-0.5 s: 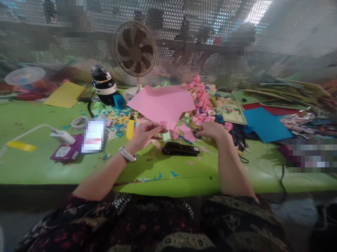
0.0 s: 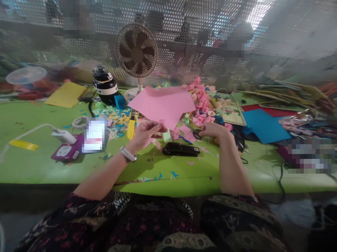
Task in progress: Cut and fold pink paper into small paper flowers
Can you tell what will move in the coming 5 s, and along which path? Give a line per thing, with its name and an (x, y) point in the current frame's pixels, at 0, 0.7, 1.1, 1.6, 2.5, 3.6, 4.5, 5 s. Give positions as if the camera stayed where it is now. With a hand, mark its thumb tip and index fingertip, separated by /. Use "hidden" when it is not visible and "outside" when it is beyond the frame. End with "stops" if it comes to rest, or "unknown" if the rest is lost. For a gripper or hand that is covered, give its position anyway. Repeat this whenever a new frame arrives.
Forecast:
small pink paper piece: (163, 125) (162, 125) (163, 125) (166, 126) (168, 130) (159, 124) stops
black-handled scissors: (196, 133) (194, 133) (200, 130) (199, 110) (176, 119) (171, 132) stops
left hand: (164, 124)/(161, 127) (162, 123)/(161, 125) (164, 125)/(162, 126) (166, 128)/(165, 130) (169, 131)/(168, 134) (160, 119)/(158, 122) stops
right hand: (200, 135)/(204, 135) (195, 136)/(199, 135) (201, 136)/(205, 135) (192, 120)/(194, 105) (175, 127)/(178, 106) (166, 139)/(166, 133) stops

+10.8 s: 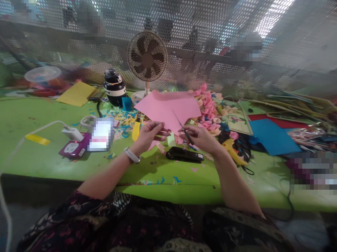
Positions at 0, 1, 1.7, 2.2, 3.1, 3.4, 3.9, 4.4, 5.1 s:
small pink paper piece: (164, 127) (164, 126) (183, 122) (183, 122) (169, 135) stops
black-handled scissors: (185, 132) (204, 140) stops
left hand: (166, 123)/(164, 127) (166, 129)/(163, 123) (159, 128)/(159, 128) (160, 129)/(157, 129) (170, 134)/(169, 133) (172, 136)/(169, 133) (171, 133)/(168, 133) (170, 133)/(167, 133) (170, 135)/(167, 136)

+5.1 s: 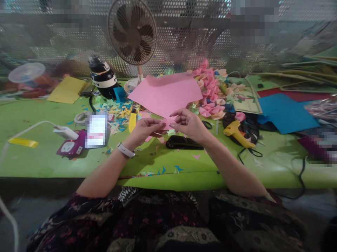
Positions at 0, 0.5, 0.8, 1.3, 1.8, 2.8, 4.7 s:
small pink paper piece: (168, 123) (168, 123) (168, 123) (167, 123) (165, 126) (166, 141) (165, 142)
left hand: (167, 124)/(164, 125) (167, 124)/(165, 125) (166, 124)/(164, 125) (165, 125)/(162, 125) (163, 128)/(161, 127) (167, 141)/(164, 141) (170, 144)/(166, 142)
right hand: (168, 125)/(172, 117) (168, 124)/(171, 117) (168, 124)/(171, 118) (167, 125)/(170, 119) (169, 129)/(168, 122) (169, 131)/(165, 127) (164, 123)/(161, 125)

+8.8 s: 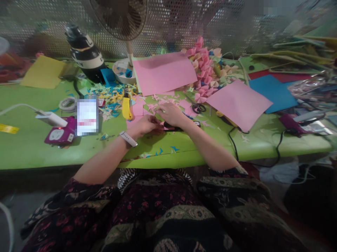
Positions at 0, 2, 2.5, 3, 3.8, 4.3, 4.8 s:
left hand: (166, 128)/(161, 126) (185, 113)/(179, 119) (182, 115)/(178, 119) (168, 108)/(171, 101) (164, 126)/(163, 121) stops

